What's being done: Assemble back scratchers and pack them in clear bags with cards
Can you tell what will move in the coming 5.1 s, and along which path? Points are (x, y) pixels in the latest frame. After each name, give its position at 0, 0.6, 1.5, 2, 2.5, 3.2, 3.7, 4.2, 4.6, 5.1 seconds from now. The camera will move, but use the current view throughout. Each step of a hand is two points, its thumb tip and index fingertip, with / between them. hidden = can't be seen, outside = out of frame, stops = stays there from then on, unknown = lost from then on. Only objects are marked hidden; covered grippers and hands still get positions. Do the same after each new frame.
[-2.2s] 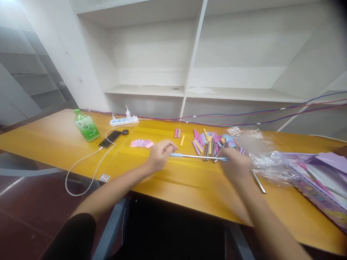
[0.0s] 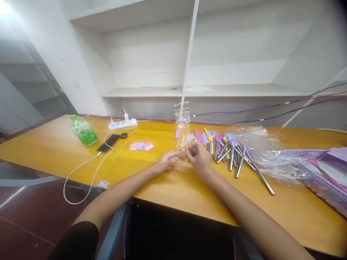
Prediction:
blue telescopic back scratcher: (183, 146) (191, 146) (181, 154) (183, 156) (184, 154) (185, 153) (185, 155) (186, 154) (182, 155) (174, 149)
clear plastic bag: (183, 134) (173, 138) (149, 136) (149, 138) (151, 136) (147, 134) (149, 134) (148, 134) (152, 137) (149, 134)
left hand: (179, 158)/(183, 161) (182, 162)/(178, 163) (166, 142)/(168, 146) (168, 145)/(173, 150) (164, 140)/(165, 144) (165, 141)/(165, 142) (168, 144)/(169, 145) (171, 147)/(171, 145) (175, 152)/(176, 153) (170, 144)/(167, 145)
right hand: (185, 148)/(191, 149) (190, 144)/(188, 148) (184, 156)/(182, 162) (183, 157)/(181, 162) (185, 155)/(182, 160) (186, 155)/(183, 159) (185, 156)/(182, 160) (186, 156)/(185, 161) (183, 157)/(190, 167) (183, 160)/(182, 153)

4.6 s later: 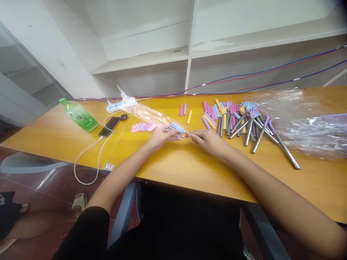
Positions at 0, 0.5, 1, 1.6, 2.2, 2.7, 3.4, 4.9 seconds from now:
blue telescopic back scratcher: (188, 133) (178, 127) (172, 127) (170, 119) (166, 119) (168, 116) (167, 116) (171, 120)
clear plastic bag: (151, 116) (147, 112) (140, 96) (157, 102) (160, 113) (164, 110) (165, 111) (166, 114)
left hand: (179, 130)/(181, 130) (172, 122)/(169, 123) (168, 123)/(163, 120) (180, 137)/(180, 128) (185, 143)/(185, 133) (186, 145)/(188, 133) (181, 132)/(183, 126) (187, 144)/(187, 142)
right hand: (189, 135)/(196, 145) (188, 137)/(187, 130) (185, 145)/(185, 138) (181, 140)/(187, 136) (184, 139)/(183, 140) (184, 140)/(181, 139) (184, 144)/(179, 143) (183, 139)/(185, 146)

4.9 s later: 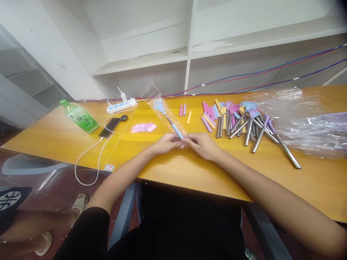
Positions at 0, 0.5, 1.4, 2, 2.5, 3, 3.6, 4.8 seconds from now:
blue telescopic back scratcher: (170, 121) (172, 124) (183, 132) (190, 143) (190, 146) (190, 146) (190, 147) (188, 149)
clear plastic bag: (165, 115) (168, 118) (182, 127) (189, 139) (188, 142) (188, 142) (188, 143) (186, 144)
left hand: (186, 144)/(187, 143) (186, 147)/(186, 145) (187, 157)/(180, 161) (156, 128)/(154, 120) (157, 129)/(158, 122) (154, 125)/(155, 123) (157, 130)/(154, 122) (158, 123)/(164, 112)
right hand: (182, 140)/(184, 147) (184, 140)/(183, 148) (187, 134)/(189, 143) (183, 136)/(187, 136) (184, 138)/(185, 136) (183, 140)/(185, 138) (183, 140)/(184, 138) (179, 142)/(182, 140)

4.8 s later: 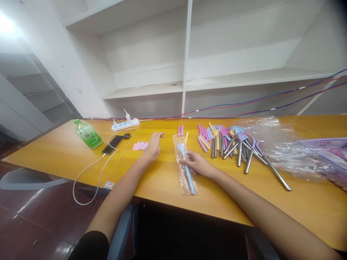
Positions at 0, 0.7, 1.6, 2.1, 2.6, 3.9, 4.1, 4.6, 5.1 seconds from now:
blue telescopic back scratcher: (187, 168) (184, 174) (191, 183) (189, 186) (195, 196) (196, 202) (196, 202) (197, 204) (198, 206)
clear plastic bag: (184, 164) (183, 173) (190, 183) (189, 186) (193, 193) (195, 200) (195, 200) (196, 202) (196, 203)
small pink card: hidden hidden (169, 160) (174, 156) (179, 155) (183, 152) (181, 154) (178, 158) (178, 162)
left hand: (159, 143)/(165, 133) (172, 146)/(172, 145) (176, 148)/(175, 151) (176, 149)/(173, 153) (177, 150)/(175, 153) (179, 152)/(176, 155) stops
right hand: (178, 161)/(181, 159) (175, 170)/(177, 167) (173, 167)/(174, 159) (180, 158)/(182, 160) (183, 152)/(184, 151) (185, 152)/(187, 144) (184, 153)/(186, 149) (184, 155)/(179, 153) (182, 158)/(175, 155)

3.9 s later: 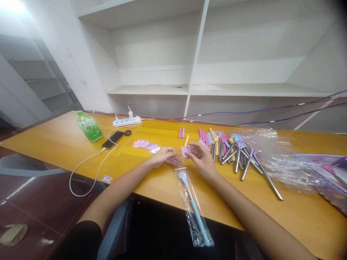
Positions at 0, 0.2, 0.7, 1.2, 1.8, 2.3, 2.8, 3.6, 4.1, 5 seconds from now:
blue telescopic back scratcher: (192, 202) (193, 202) (193, 204) (193, 206) (193, 205) (193, 204) (190, 203) (186, 201) (186, 199) (169, 187)
clear plastic bag: (191, 200) (191, 200) (192, 202) (192, 203) (192, 203) (192, 202) (189, 200) (185, 199) (185, 197) (169, 185)
small pink card: (185, 152) (183, 154) (180, 158) (179, 161) (179, 161) (180, 163) (179, 162) (177, 163) (181, 163) (177, 155)
right hand: (187, 153)/(189, 145) (185, 153)/(187, 150) (184, 156)/(180, 153) (182, 158)/(175, 155) (182, 157)/(180, 156) (181, 159)/(177, 158) (185, 158)/(178, 156) (184, 161)/(177, 159) (183, 157)/(181, 152) (186, 158)/(180, 159)

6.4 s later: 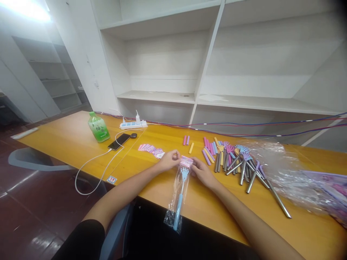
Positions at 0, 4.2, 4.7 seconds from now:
blue telescopic back scratcher: (181, 196) outside outside
clear plastic bag: (179, 193) outside outside
small pink card: (186, 162) (335, 171) (335, 171)

